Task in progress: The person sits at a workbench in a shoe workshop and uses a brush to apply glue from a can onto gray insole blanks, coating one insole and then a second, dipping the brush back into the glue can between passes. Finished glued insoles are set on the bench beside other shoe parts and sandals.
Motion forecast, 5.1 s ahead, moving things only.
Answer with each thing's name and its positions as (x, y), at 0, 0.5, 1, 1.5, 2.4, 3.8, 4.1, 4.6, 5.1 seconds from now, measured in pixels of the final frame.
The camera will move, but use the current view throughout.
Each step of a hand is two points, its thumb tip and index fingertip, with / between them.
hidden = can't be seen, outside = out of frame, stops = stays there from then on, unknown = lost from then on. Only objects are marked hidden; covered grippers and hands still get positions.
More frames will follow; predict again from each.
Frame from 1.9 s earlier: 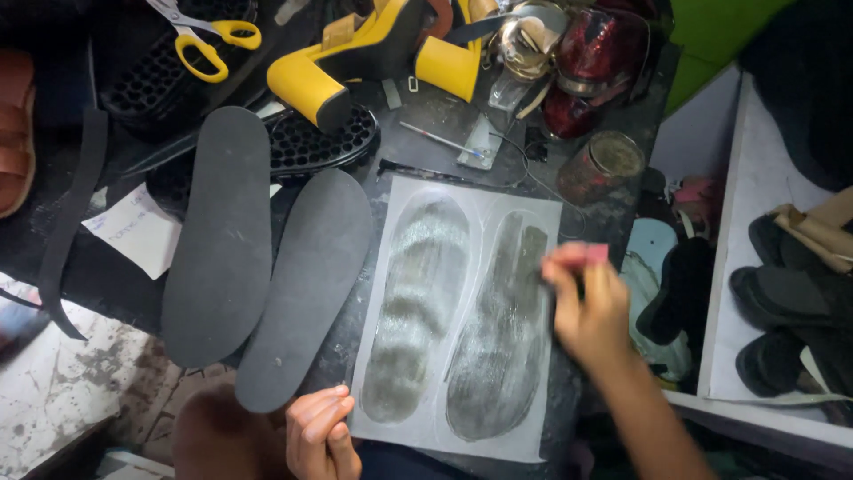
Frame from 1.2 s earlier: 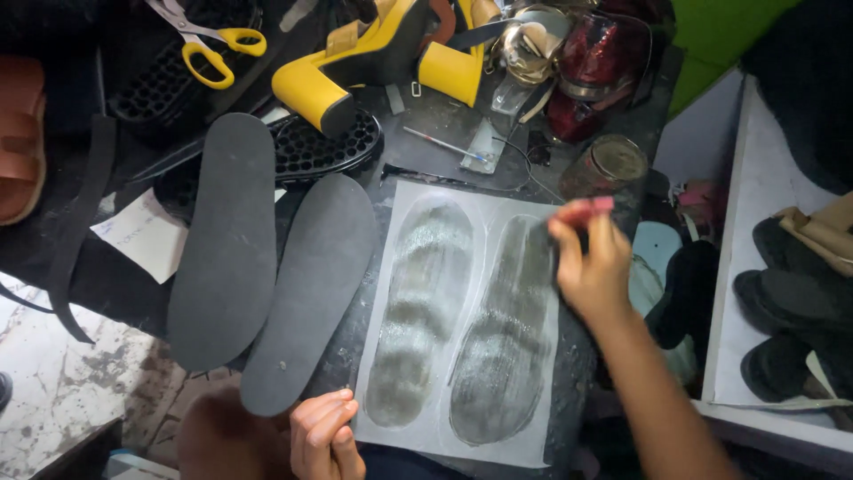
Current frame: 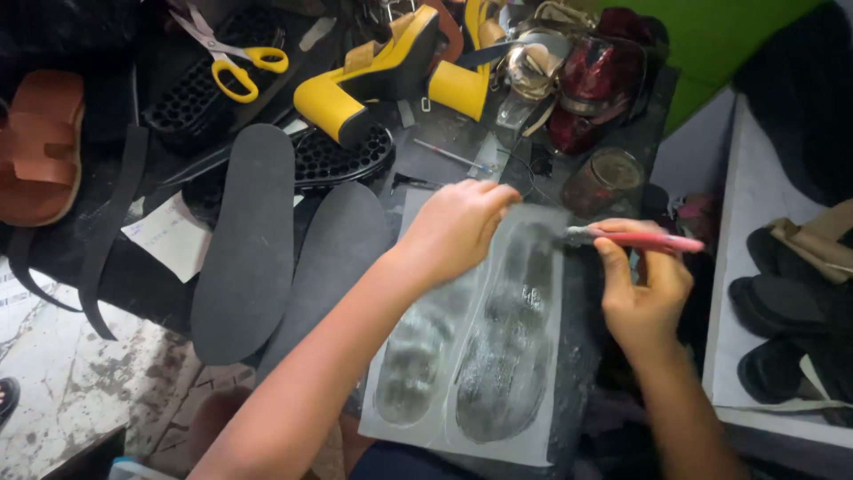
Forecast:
red-handled glue brush: (626, 239) (547, 291) (581, 231) (565, 196) (524, 216) (555, 197) (586, 247) (559, 247) (568, 231)
left hand: (501, 216)/(511, 197) (488, 215)/(504, 209) (477, 217)/(502, 204) (481, 218)/(505, 207) (480, 218)/(502, 207) (478, 222)/(505, 210) stops
right hand: (599, 237)/(606, 232) (532, 298)/(536, 295) (559, 231)/(569, 230) (546, 205)/(562, 207) (517, 223)/(527, 221) (542, 209)/(548, 203) (557, 263)/(557, 257) (542, 265)/(547, 257) (550, 249)/(556, 243)

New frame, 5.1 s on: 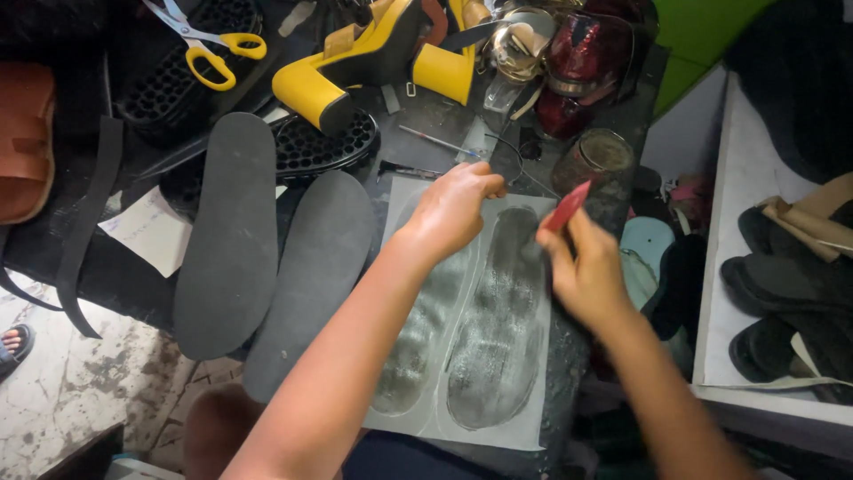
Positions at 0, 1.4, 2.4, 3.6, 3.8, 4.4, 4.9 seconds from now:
red-handled glue brush: (561, 215) (562, 315) (519, 340) (614, 368) (666, 337) (693, 399) (711, 445)
gray sheet with two insole outlines: (456, 311) (464, 314) (459, 314) (460, 362) (460, 362) (462, 321) (476, 336)
left hand: (469, 212)/(499, 196) (469, 212)/(499, 197) (466, 210)/(498, 193) (434, 234)/(454, 187) (331, 369)/(340, 333) (374, 406)/(378, 412) (401, 401)/(398, 417)
right hand: (543, 234)/(549, 228) (545, 331)/(552, 323) (501, 368)/(504, 362) (592, 375)/(571, 372) (673, 343)/(653, 322) (673, 384)/(687, 379) (692, 421)/(703, 398)

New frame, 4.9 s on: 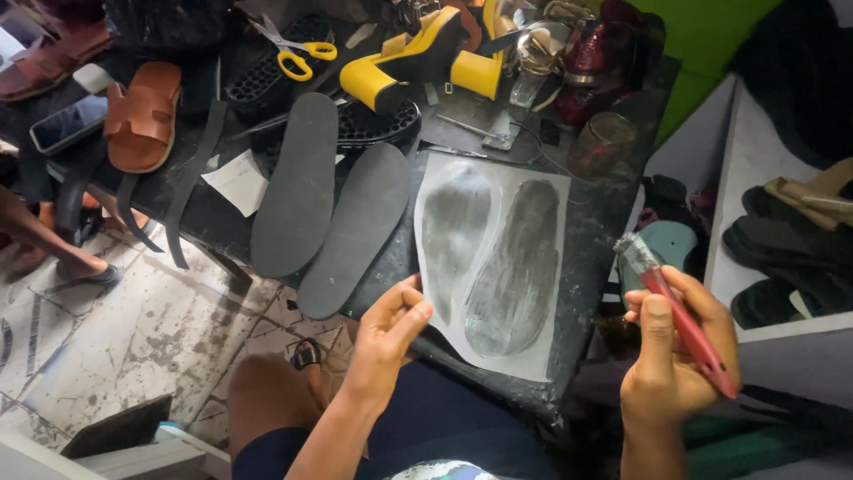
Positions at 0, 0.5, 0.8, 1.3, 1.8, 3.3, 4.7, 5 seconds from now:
red-handled glue brush: (673, 313) (674, 317) (714, 342) (656, 298) (568, 281) (550, 287) outside outside
gray sheet with two insole outlines: (490, 264) (484, 261) (500, 256) (512, 115) outside (409, 23) (400, 31) (401, 32)
left hand: (427, 308)/(423, 322) (385, 322)/(394, 312) (422, 290)/(429, 294) outside outside (302, 36)/(290, 32) (453, 82)/(445, 77) (446, 82)/(445, 77)
right hand: (656, 293)/(667, 280) (659, 294)/(670, 281) (714, 325)/(708, 329) (665, 276)/(640, 293) (581, 264)/(560, 286) (561, 277)/(539, 284) outside outside

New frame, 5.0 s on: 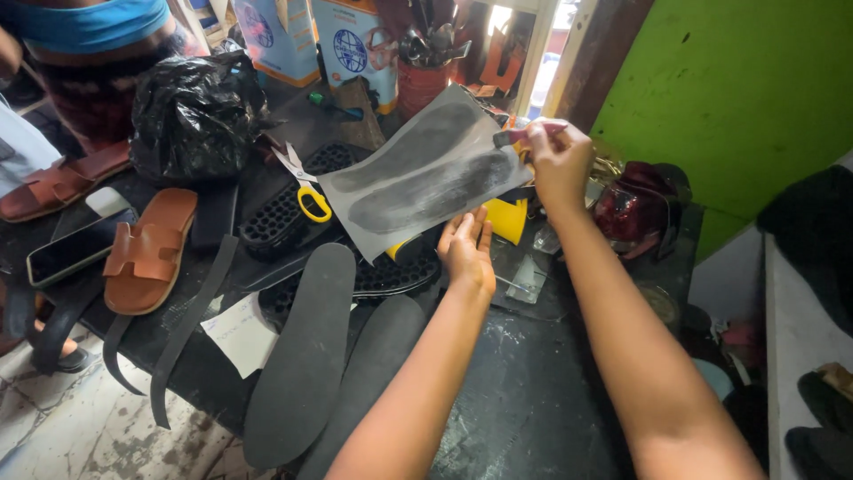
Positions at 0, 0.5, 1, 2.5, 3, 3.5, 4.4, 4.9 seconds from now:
red-handled glue brush: (528, 135) (525, 142) (527, 140) (561, 132) (637, 424) (648, 474) outside (636, 447)
dark gray insole blank: (303, 355) (303, 355) (303, 355) (303, 355) (297, 372) (395, 371) outside outside
left hand: (468, 216)/(466, 209) (457, 215)/(468, 210) (457, 214)/(469, 208) (494, 271)/(494, 246) (298, 472)/(221, 427) (300, 457)/(293, 426) (443, 412)/(455, 413) (572, 426)/(545, 358)
right hand: (536, 124)/(531, 127) (526, 136)/(519, 141) (531, 131)/(523, 139) (581, 129)/(579, 143) (669, 472)/(660, 460) outside outside (613, 449)/(597, 423)

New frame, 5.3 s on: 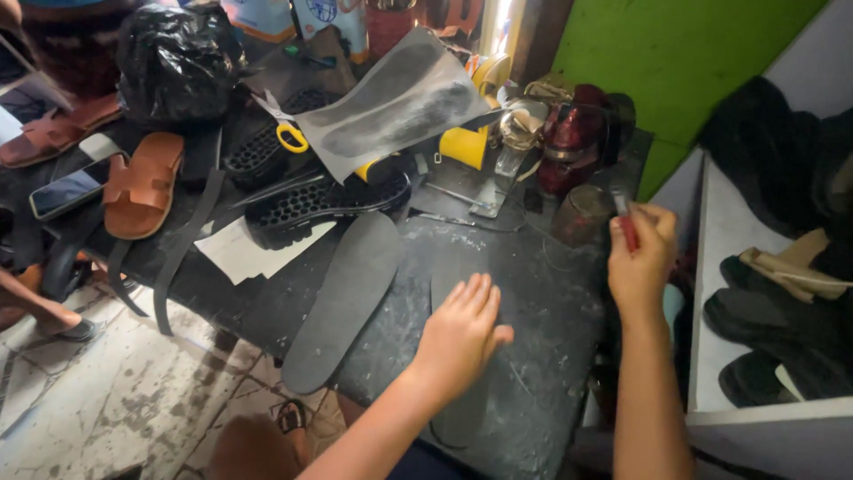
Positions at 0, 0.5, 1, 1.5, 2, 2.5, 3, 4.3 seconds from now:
red-handled glue brush: (626, 224) (610, 219) (578, 305) (649, 299) (645, 268) (648, 268) (579, 262) hidden
small glue can: (582, 216) (581, 216) (551, 285) (562, 290) (568, 282) (559, 286) stops
round metal can lid: (592, 203) (589, 202) (560, 273) (572, 280) (578, 271) (553, 245) (550, 245) (568, 277)
left hand: (510, 337)/(493, 290) (427, 334)/(454, 319) (543, 306)/(539, 252) (562, 308)/(554, 290) (569, 293)/(554, 279) (537, 242)/(535, 250) (529, 235)/(531, 244) (565, 300)/(547, 283)
right hand: (615, 221)/(624, 205) (594, 222)/(594, 203) (573, 313)/(561, 273) (637, 309)/(652, 303) (673, 294)/(655, 298) (671, 277)/(671, 291) (574, 254)/(582, 259) outside/(848, 146)

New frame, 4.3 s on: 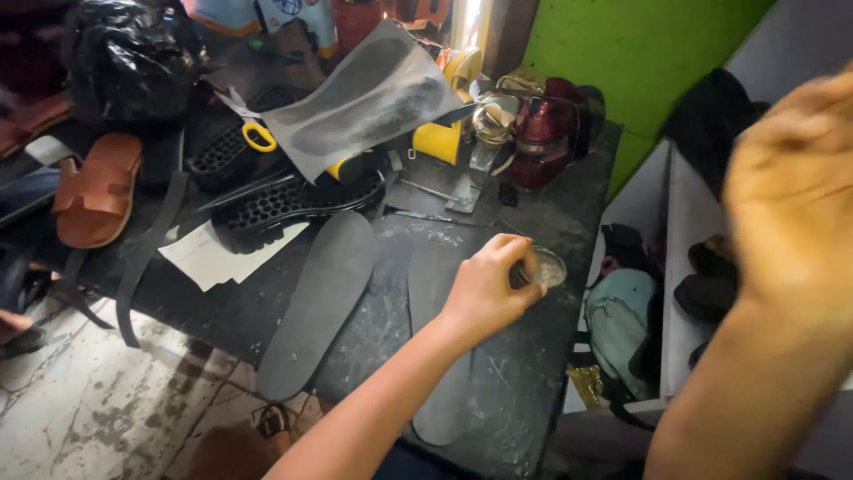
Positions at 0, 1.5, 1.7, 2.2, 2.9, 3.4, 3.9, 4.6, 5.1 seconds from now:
red-handled glue brush: hidden (443, 349) (454, 385) (448, 324) (463, 284) (402, 340) (461, 260) (437, 277) (429, 281)
dark gray insole blank: (439, 340) (453, 344) (456, 346) (451, 342) (438, 341) (437, 355) (436, 354) (432, 362) (434, 353)
left hand: (542, 290)/(524, 275) (437, 452)/(429, 447) (437, 450)/(417, 446) (452, 437)/(391, 411) (415, 427)/(344, 421) (407, 435)/(338, 434) (407, 434)/(338, 438) (405, 433)/(337, 438) (404, 434)/(339, 431)
right hand: (851, 139)/(805, 137) (439, 365)/(436, 358) (440, 396)/(437, 389) (437, 338)/(437, 336) (455, 293)/(458, 290) (400, 329)/(406, 327) (455, 270)/(459, 268) (425, 292)/(430, 286) (425, 292)/(426, 291)

